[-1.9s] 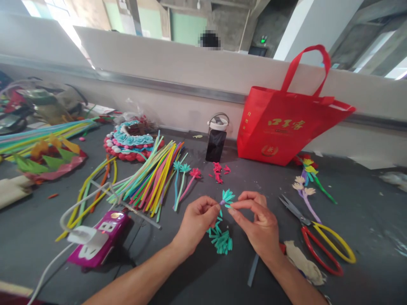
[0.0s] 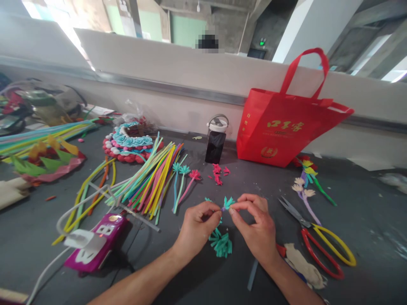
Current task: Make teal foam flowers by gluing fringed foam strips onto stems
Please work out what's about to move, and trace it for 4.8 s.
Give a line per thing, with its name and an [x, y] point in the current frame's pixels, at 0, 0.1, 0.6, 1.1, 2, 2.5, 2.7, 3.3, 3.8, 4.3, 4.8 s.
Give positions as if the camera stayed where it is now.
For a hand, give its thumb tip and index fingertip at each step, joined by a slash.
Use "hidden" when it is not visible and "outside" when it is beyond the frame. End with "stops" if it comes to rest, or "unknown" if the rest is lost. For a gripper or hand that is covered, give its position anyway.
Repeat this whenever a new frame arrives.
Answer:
teal foam flower on purple stem: [226, 205] [227, 205] [227, 205] [227, 205] [226, 206] [223, 199] [221, 197] [213, 192] [212, 192] [215, 193] [217, 197]
left hand: [222, 212]/[222, 219] [222, 213]/[222, 219] [221, 214]/[222, 221] [219, 214]/[222, 220] [221, 215]/[224, 221] [219, 207]/[218, 211] [218, 202]/[215, 208] [209, 200]/[206, 204] [209, 199]/[206, 204] [211, 201]/[207, 207] [215, 203]/[212, 209]
right hand: [233, 209]/[232, 211] [234, 209]/[232, 212] [233, 211]/[232, 212] [234, 210]/[233, 211] [234, 209]/[234, 211] [238, 208]/[239, 203] [237, 207]/[237, 203] [223, 215]/[222, 214] [219, 219]/[217, 219] [225, 214]/[222, 217] [235, 210]/[231, 203]

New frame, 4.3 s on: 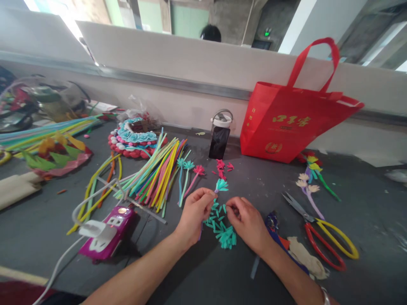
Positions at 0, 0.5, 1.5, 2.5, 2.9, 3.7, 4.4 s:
teal foam flower on purple stem: [220, 187] [222, 191] [228, 196] [229, 198] [229, 199] [229, 198] [222, 188]
small teal foam piece: [225, 208] [231, 201] [231, 200] [232, 202] [232, 202] [232, 201] hidden
left hand: [217, 194]/[213, 201] [220, 196]/[217, 203] [227, 201]/[223, 209] [227, 207]/[226, 213] [228, 208]/[226, 214] [228, 207]/[226, 213] [220, 194]/[220, 200]
right hand: [229, 207]/[227, 211] [240, 203]/[237, 196] [237, 201]/[235, 198] [239, 202]/[237, 200] [240, 202]/[237, 200] [239, 202]/[237, 200] [241, 200]/[240, 200]

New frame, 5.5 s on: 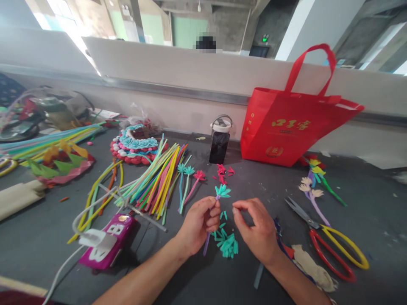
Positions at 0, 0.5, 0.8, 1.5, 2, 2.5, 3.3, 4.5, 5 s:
teal foam flower on purple stem: [221, 194] [216, 191] [211, 188] [219, 194] [226, 200] [227, 200] [225, 198] [228, 203] [228, 204]
small teal foam piece: hidden hidden hidden [231, 206] [231, 208] [227, 213] [226, 212] [231, 208] [231, 208]
left hand: [218, 201]/[217, 208] [214, 199]/[213, 205] [210, 195]/[209, 202] [217, 199]/[216, 207] [222, 204]/[221, 211] [224, 205]/[220, 212] [226, 205]/[219, 214] [224, 209]/[218, 217] [225, 211]/[219, 218]
right hand: [238, 208]/[234, 209] [260, 235]/[259, 230] [237, 218]/[232, 217] [237, 208]/[232, 207] [237, 208]/[235, 204] [234, 214]/[230, 212] [229, 215]/[227, 210] [236, 209]/[235, 210] [236, 208]/[236, 210]

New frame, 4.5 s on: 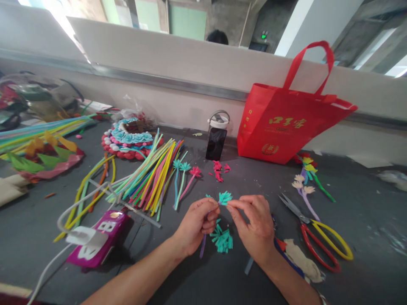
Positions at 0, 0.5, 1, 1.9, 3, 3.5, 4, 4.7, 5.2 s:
teal foam flower on purple stem: [223, 200] [224, 200] [224, 201] [223, 201] [256, 180] [277, 182] [264, 177] [256, 162] [256, 164]
small teal foam piece: [226, 204] [226, 204] [226, 204] [226, 204] [286, 188] [293, 185] [273, 181] hidden hidden
left hand: [219, 206]/[213, 213] [220, 207]/[214, 215] [220, 207]/[213, 215] [220, 208]/[212, 214] [255, 191]/[249, 203] [281, 192]/[263, 203] [263, 186]/[254, 198] [257, 169]/[252, 177] [252, 173]/[252, 182]
right hand: [231, 205]/[230, 206] [231, 205]/[231, 206] [232, 204]/[231, 208] [231, 204]/[231, 208] [294, 202]/[299, 189] [300, 189]/[302, 186] [281, 182]/[282, 184] [298, 174]/[296, 170] [278, 173]/[274, 172]

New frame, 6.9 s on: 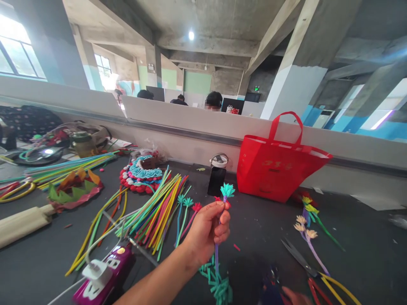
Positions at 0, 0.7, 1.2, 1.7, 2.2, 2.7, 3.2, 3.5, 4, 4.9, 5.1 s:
blue hot glue gun: hidden hidden [274, 238] [264, 231] [263, 231] [263, 231] [263, 232] [264, 231] [263, 232] [263, 231] [260, 229]

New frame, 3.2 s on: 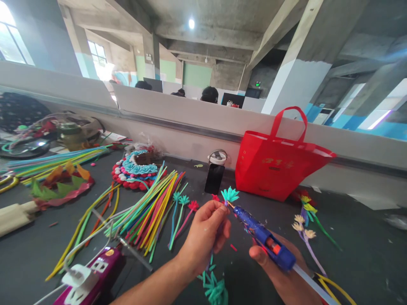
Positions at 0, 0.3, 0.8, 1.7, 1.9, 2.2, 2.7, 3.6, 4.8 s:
teal foam flower on purple stem: [229, 197] [229, 197] [228, 197] [226, 197] [226, 196] [222, 192] [211, 192] [198, 204] [214, 200]
blue hot glue gun: [264, 236] [264, 236] [264, 236] [263, 235] [260, 233] [257, 238] [263, 261] [253, 265] [256, 282]
left hand: [229, 205]/[225, 216] [228, 205]/[225, 216] [226, 205]/[226, 214] [225, 206]/[226, 214] [223, 205]/[225, 211] [219, 202]/[219, 208] [211, 202]/[210, 206] [200, 212]/[198, 215] [212, 208]/[208, 217]
right hand: [249, 249]/[256, 258] [249, 248]/[257, 258] [250, 248]/[255, 258] [248, 244]/[264, 262] [248, 245]/[261, 258] [240, 242]/[252, 246] [265, 274]/[267, 268] [245, 258]/[246, 255] [239, 228]/[232, 223]

